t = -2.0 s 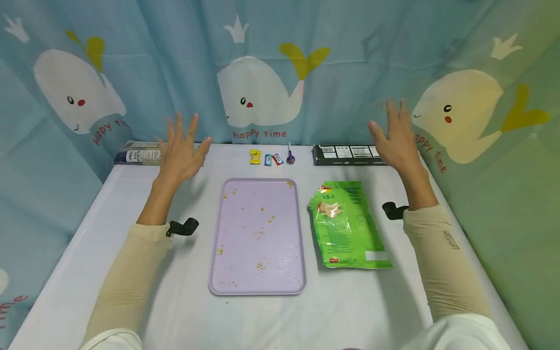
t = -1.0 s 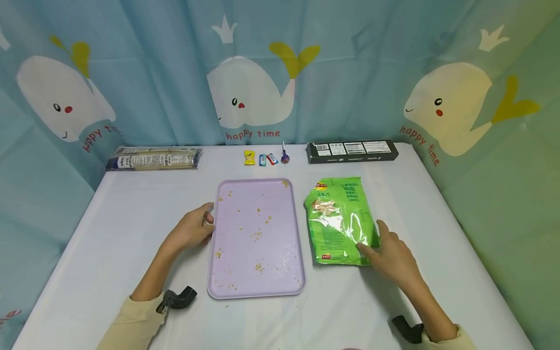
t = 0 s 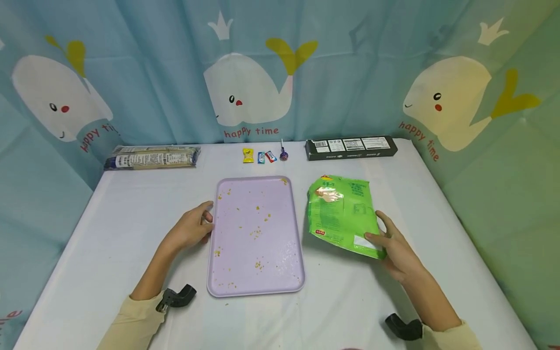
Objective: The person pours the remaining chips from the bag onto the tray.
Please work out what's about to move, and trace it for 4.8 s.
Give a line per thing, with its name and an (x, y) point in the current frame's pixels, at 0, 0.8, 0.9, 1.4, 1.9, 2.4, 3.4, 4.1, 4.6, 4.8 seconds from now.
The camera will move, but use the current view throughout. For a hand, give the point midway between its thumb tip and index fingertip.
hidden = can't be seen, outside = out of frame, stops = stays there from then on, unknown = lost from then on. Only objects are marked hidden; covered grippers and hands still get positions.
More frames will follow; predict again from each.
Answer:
green chip bag: (344, 216) (342, 207) (342, 207) (336, 208) (346, 197) (329, 202) (303, 227) (303, 239) (306, 237) (308, 236)
lilac plastic tray: (255, 233) (255, 233) (255, 233) (255, 233) (259, 234) (272, 233) stops
left hand: (224, 213) (225, 212) (225, 212) (225, 212) (229, 214) (239, 215) stops
right hand: (382, 222) (373, 221) (372, 221) (371, 218) (382, 206) (365, 201) (335, 214) (332, 220) (333, 218) (335, 216)

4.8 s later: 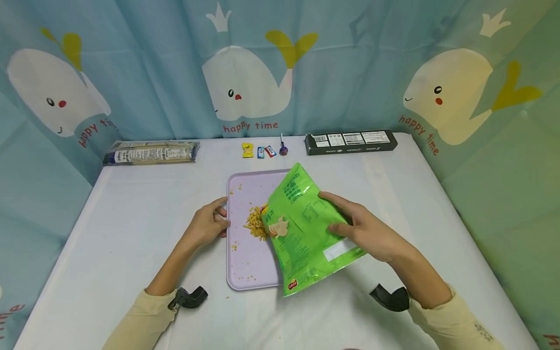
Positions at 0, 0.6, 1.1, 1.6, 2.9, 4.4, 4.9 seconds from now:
green chip bag: (308, 230) (312, 218) (309, 207) (296, 204) (304, 214) (301, 205) (299, 212)
right hand: (335, 210) (337, 200) (334, 189) (320, 181) (326, 188) (319, 186) (319, 187)

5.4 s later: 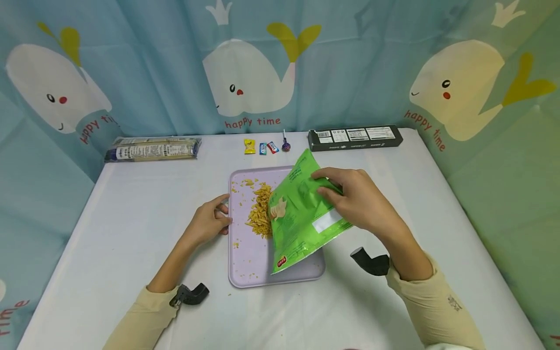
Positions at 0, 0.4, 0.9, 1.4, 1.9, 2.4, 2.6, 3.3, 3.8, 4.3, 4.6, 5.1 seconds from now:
green chip bag: (304, 212) (307, 216) (302, 215) (300, 216) (310, 204) (305, 203) (307, 203) (307, 203) (310, 202) (304, 199) stops
right hand: (325, 186) (327, 187) (329, 205) (326, 212) (327, 172) (322, 163) (321, 165) (323, 173) (326, 173) (324, 174) (325, 176) (325, 178)

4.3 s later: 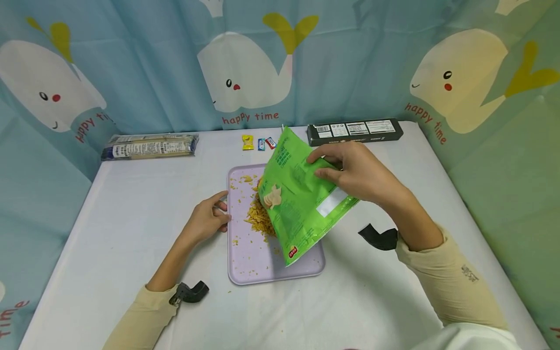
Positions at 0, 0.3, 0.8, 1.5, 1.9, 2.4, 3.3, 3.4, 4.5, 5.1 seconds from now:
green chip bag: (303, 196) (302, 196) (304, 198) (301, 193) (301, 195) (308, 208) (310, 206) (308, 209) (305, 209) (311, 207)
right hand: (323, 170) (324, 172) (324, 175) (321, 169) (325, 172) (325, 179) (330, 185) (330, 186) (333, 185) (336, 189)

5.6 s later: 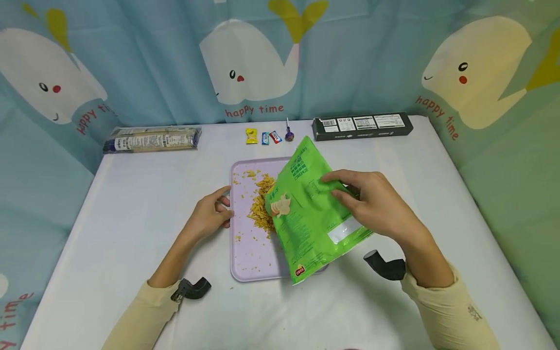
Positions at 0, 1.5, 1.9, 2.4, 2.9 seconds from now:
green chip bag: (312, 211) (380, 182) (391, 189) (407, 201) (363, 201)
right hand: (338, 188) (393, 200) (397, 207) (447, 220) (398, 220)

